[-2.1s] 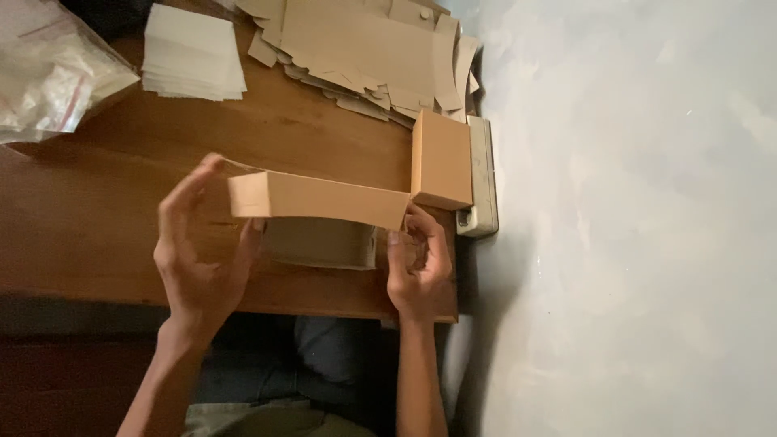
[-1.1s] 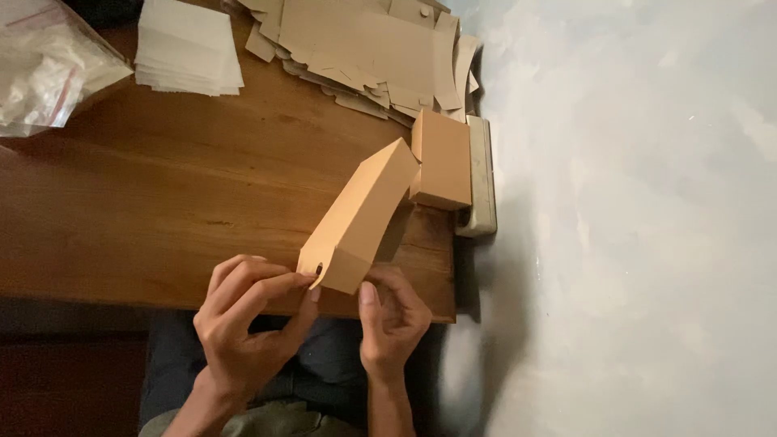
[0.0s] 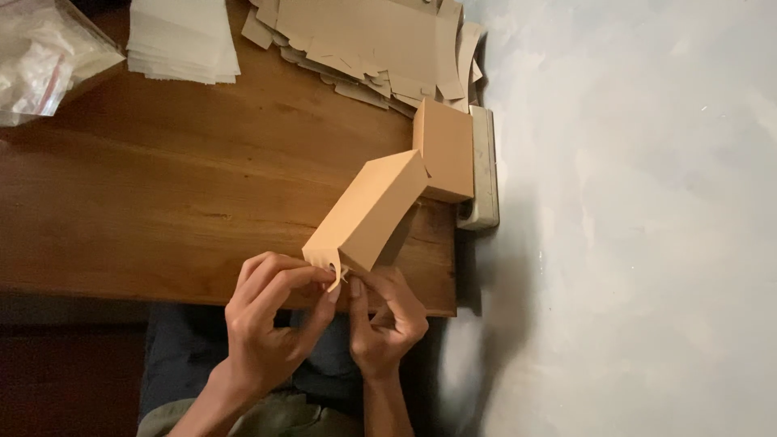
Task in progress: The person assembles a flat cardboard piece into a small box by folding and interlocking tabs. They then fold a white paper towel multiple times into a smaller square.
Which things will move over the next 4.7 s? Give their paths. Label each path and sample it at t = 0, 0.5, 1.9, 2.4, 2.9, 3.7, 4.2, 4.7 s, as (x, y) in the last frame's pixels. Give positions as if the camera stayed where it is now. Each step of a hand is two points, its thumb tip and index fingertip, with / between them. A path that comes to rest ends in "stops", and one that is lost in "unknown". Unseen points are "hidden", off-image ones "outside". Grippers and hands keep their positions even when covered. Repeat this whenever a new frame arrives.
hinged kraft cardboard box: (367, 218) (370, 222) (375, 233) (372, 231) (371, 249) (347, 187) (350, 119) (367, 110)
stack of white paper towels: (182, 39) (182, 39) (182, 39) (182, 39) (182, 39) (182, 39) (182, 39) (213, 26)
left hand: (332, 281)/(329, 281) (333, 282)/(332, 277) (331, 284)/(335, 286) (328, 285)/(336, 288) (301, 253)/(307, 256) (301, 135)/(299, 94) (290, 66)/(289, 60) (207, 31)/(200, 28)
right hand: (356, 280)/(351, 271) (355, 280)/(350, 277) (351, 288)/(352, 286) (344, 285)/(342, 283) (346, 306)/(333, 291) (337, 268)/(337, 262) (362, 194)/(358, 185) (373, 181)/(369, 165)

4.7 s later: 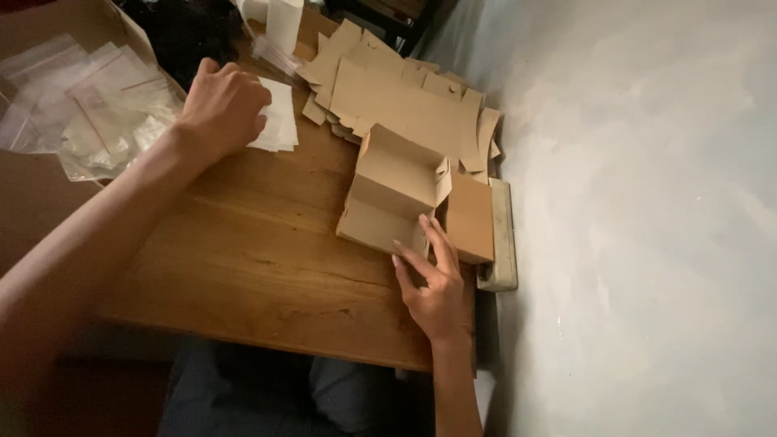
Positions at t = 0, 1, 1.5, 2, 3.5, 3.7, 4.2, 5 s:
hinged kraft cardboard box: (395, 194) (386, 211) stops
stack of white paper towels: (267, 115) (243, 137) (238, 208) stops
white paper towel strip: hidden (234, 50) (349, 179) (382, 344) (363, 342) (363, 342) (350, 326) (367, 348)
left hand: (260, 117)/(255, 114) (223, 31)/(229, 19) (308, 121)/(307, 112) (336, 309)/(341, 293) (319, 382)/(325, 333) (347, 395)/(363, 337) (336, 389)/(342, 325) (348, 407)/(355, 340)
right hand: (396, 258)/(393, 242) (403, 320)/(412, 291) (425, 359)/(426, 334) (417, 380)/(402, 383) (386, 370)/(390, 333) (361, 373)/(366, 327) (382, 371)/(406, 328) (430, 376)/(445, 361)

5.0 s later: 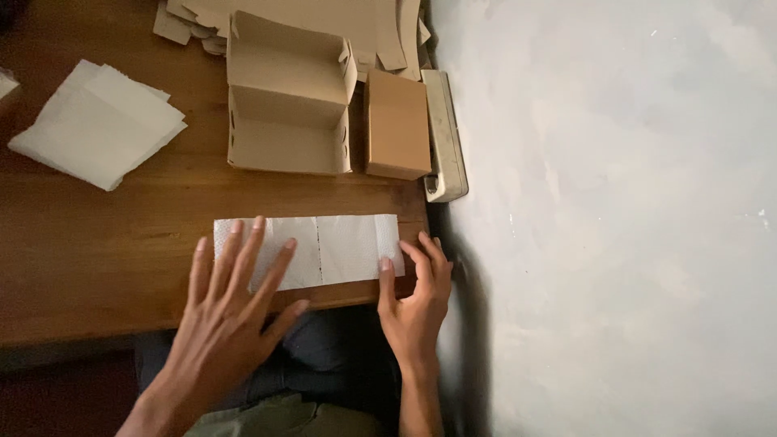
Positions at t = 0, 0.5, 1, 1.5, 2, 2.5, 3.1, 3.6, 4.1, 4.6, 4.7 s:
stack of white paper towels: (100, 124) (100, 124) (100, 124) (100, 124) (100, 124) (100, 124) (89, 98) (109, 74) (123, 56) (18, 41) (18, 41)
white paper towel strip: (313, 250) (321, 250) (323, 249) (323, 243) (301, 239) (284, 237) (278, 238) (275, 236) (278, 239) (283, 232) (285, 232)
left hand: (305, 307)/(293, 243) (269, 307)/(263, 249) (269, 305)/(259, 246) (259, 294)/(263, 241) (256, 267)/(262, 221) (247, 250)/(259, 211) (121, 143)/(118, 147) unknown
right hand: (387, 262)/(401, 246) (396, 254)/(400, 240) (390, 244)/(407, 221) (392, 233)/(385, 228) (339, 246)/(328, 234) (283, 266)/(269, 256) (287, 266)/(272, 256) (287, 264)/(274, 257) (292, 267)/(276, 256) (302, 257)/(291, 246) (301, 253)/(291, 243)

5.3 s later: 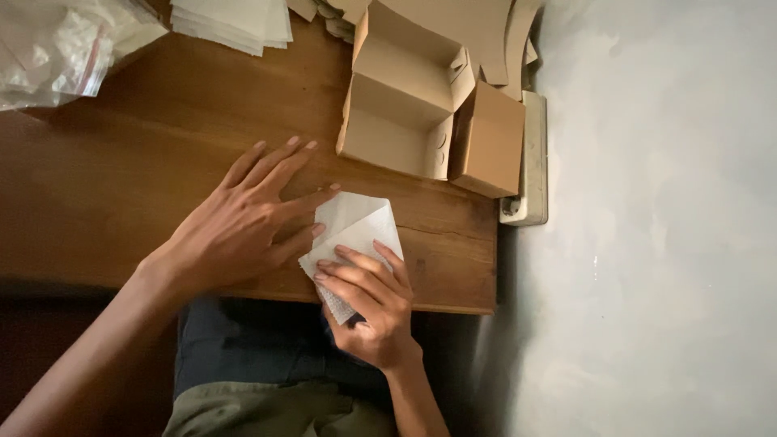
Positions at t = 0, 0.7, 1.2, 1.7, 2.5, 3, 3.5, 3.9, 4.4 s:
left hand: (317, 231)/(339, 190) (323, 231)/(338, 179) (324, 232)/(347, 185) (349, 233)/(385, 211) (353, 222)/(382, 195) (352, 225)/(383, 195) (351, 222)/(383, 194) (351, 221)/(383, 193) (352, 227)/(396, 201)
right hand: (328, 285)/(318, 279) (320, 292)/(317, 283) (318, 292)/(314, 281) (317, 293)/(312, 283) (315, 294)/(310, 281) (368, 247)/(399, 203) (357, 256)/(395, 208) (365, 280)/(405, 232) (371, 290)/(411, 242)

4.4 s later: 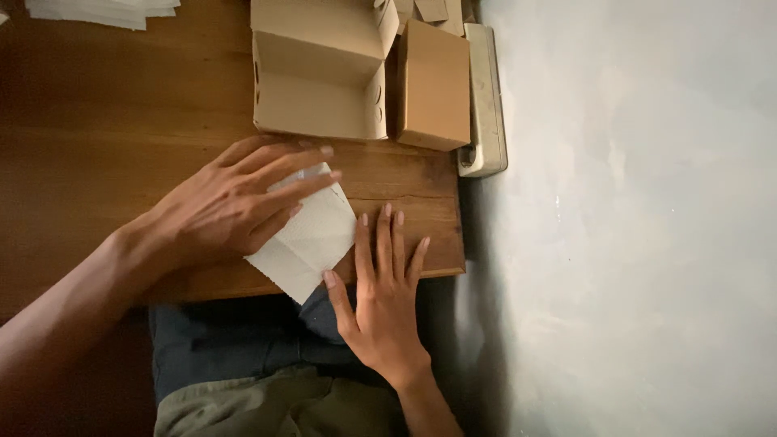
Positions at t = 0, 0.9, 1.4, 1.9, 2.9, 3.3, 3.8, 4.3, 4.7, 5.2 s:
white paper towel strip: (308, 231) (301, 230) (304, 234) (295, 234) (297, 231) (300, 221) (314, 217) (303, 211) (320, 207) (350, 210)
left hand: (296, 210)/(336, 174) (297, 213)/(328, 173) (292, 208)/(327, 175) (293, 211)/(329, 176) (265, 194)/(278, 165) (243, 212)/(224, 186) (210, 212)/(219, 206) (193, 205)/(188, 182) (273, 209)/(276, 208) (360, 258)/(368, 258)
right hand: (327, 274)/(363, 216) (295, 224)/(337, 169) (321, 275)/(356, 216) (301, 245)/(338, 187) (300, 299)/(296, 275) (310, 281)/(306, 277) (407, 234)/(410, 229) (398, 235)/(412, 214) (393, 236)/(375, 213) (413, 227)/(390, 189)

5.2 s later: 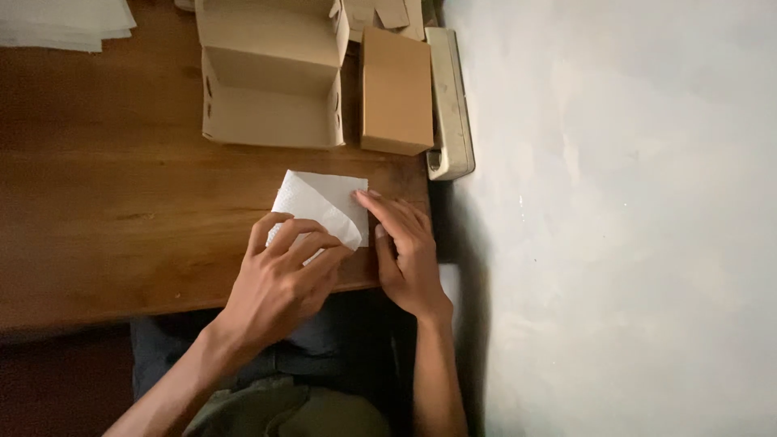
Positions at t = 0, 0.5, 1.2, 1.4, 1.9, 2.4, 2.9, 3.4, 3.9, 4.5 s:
white paper towel strip: (319, 211) (322, 209) (316, 209) (315, 208) (313, 207) (320, 221) (313, 229) (311, 229) (298, 232) (298, 228)
left hand: (331, 258)/(338, 258) (347, 266)/(346, 267) (349, 279)/(344, 273) (348, 278)/(344, 274) (347, 277)/(341, 274) (327, 255)/(330, 230) (282, 241)/(296, 175) (280, 251)/(292, 175) (280, 250)/(289, 173) (282, 248)/(287, 179)
right hand: (385, 226)/(358, 189) (382, 223)/(355, 189) (374, 231)/(352, 190) (370, 245)/(351, 189) (365, 250)/(348, 189) (361, 250)/(347, 193) (363, 251)/(350, 195) (357, 246)/(344, 198) (292, 222)/(272, 191) (283, 241)/(261, 214)

